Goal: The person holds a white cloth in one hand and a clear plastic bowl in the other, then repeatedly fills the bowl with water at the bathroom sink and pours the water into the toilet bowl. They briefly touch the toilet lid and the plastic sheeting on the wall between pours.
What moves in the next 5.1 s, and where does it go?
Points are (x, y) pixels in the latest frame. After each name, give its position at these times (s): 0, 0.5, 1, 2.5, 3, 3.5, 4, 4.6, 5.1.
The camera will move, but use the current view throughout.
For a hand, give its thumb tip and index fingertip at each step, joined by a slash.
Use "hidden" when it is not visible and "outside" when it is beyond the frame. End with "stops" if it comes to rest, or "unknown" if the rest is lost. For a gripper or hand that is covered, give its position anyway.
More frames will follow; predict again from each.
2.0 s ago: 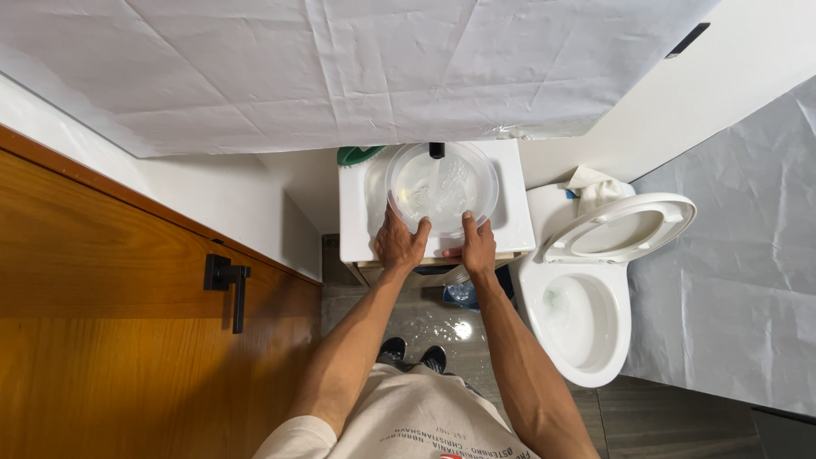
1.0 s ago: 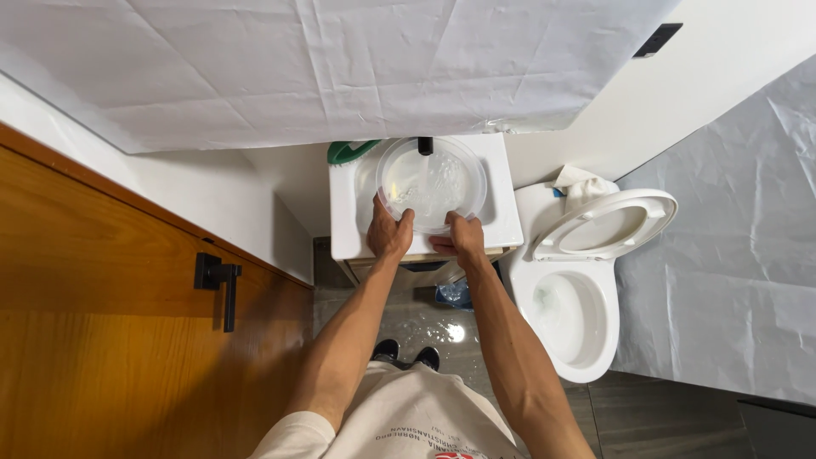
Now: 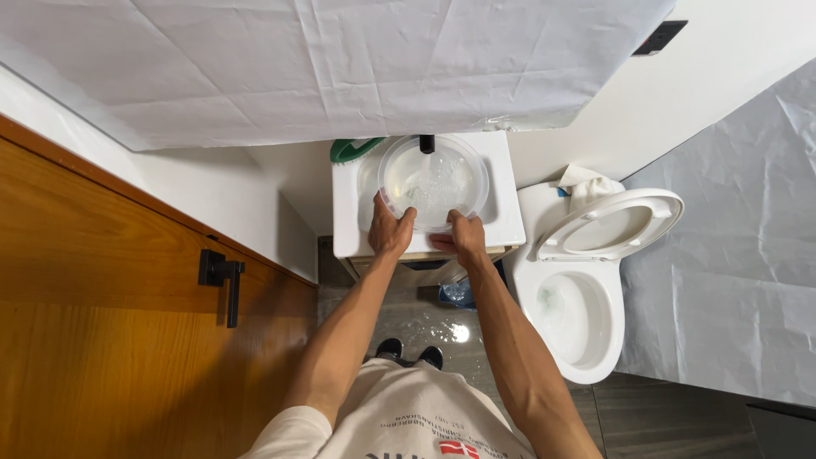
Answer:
clear plastic bowl: (433, 181) (447, 181) (452, 183) (446, 176) (452, 179) (453, 190) (473, 224) (570, 356) outside
left hand: (414, 213)/(381, 191) (443, 186)/(419, 135) (440, 175)/(439, 126) (448, 148)/(446, 135) (443, 159)/(441, 118) (428, 195)/(411, 154) (446, 222)/(431, 183) (534, 329)/(547, 269) outside/(667, 437)
right hand: (450, 216)/(447, 218) (458, 211)/(453, 211) (454, 208)/(454, 212) (454, 198)/(448, 203) (458, 202)/(455, 206) (460, 223)/(455, 218) (479, 264)/(474, 253) (558, 401)/(558, 379) outside

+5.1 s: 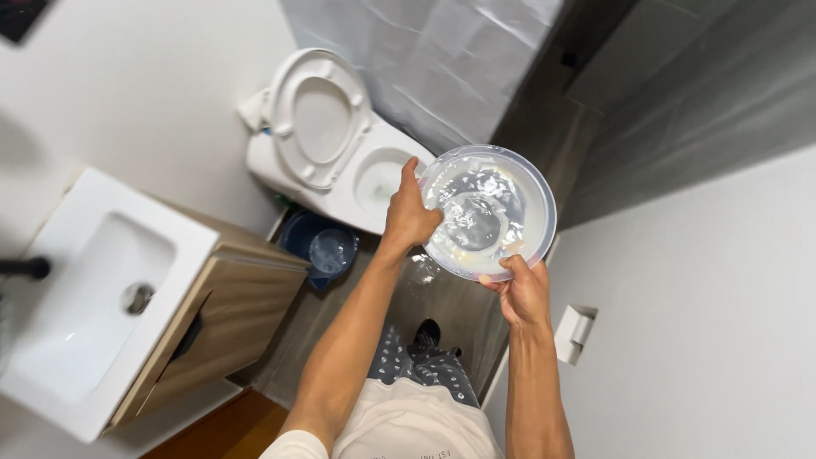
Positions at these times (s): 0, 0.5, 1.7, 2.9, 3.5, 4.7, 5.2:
clear plastic bowl: (486, 213) (585, 218) (518, 246) (525, 233) (547, 215) (539, 217) (542, 232)
left hand: (436, 214)/(410, 158) (549, 203)/(542, 166) (498, 241)/(489, 234) (502, 228)/(488, 219) (501, 226)/(486, 216) (532, 209)/(518, 194) (524, 225)/(504, 206)
right hand: (506, 258)/(500, 237) (591, 253)/(591, 237) (523, 253)/(521, 253) (529, 236)/(535, 244) (538, 227)/(556, 219) (532, 234)/(536, 245) (536, 252)/(548, 266)

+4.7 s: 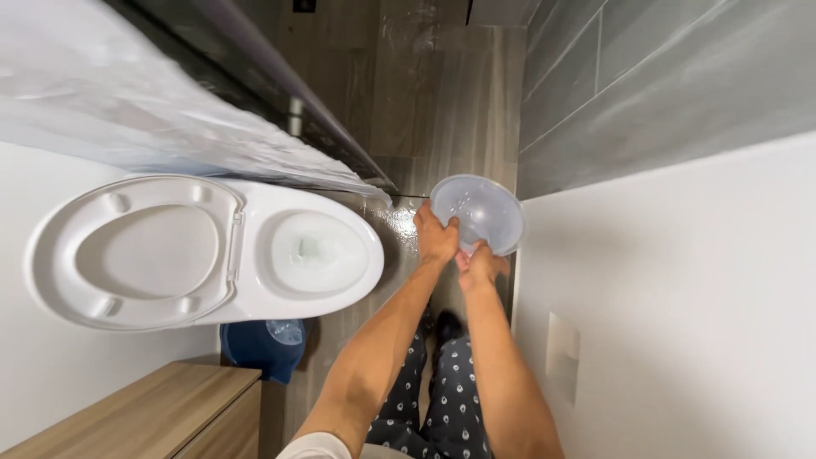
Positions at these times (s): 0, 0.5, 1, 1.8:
clear plastic bowl: (476, 215) (475, 283) (424, 358) outside
left hand: (455, 219)/(427, 200) (439, 292)/(395, 269) (388, 377)/(342, 361) outside
right hand: (478, 242)/(494, 246) (479, 322)/(512, 319) (442, 404)/(477, 377) outside

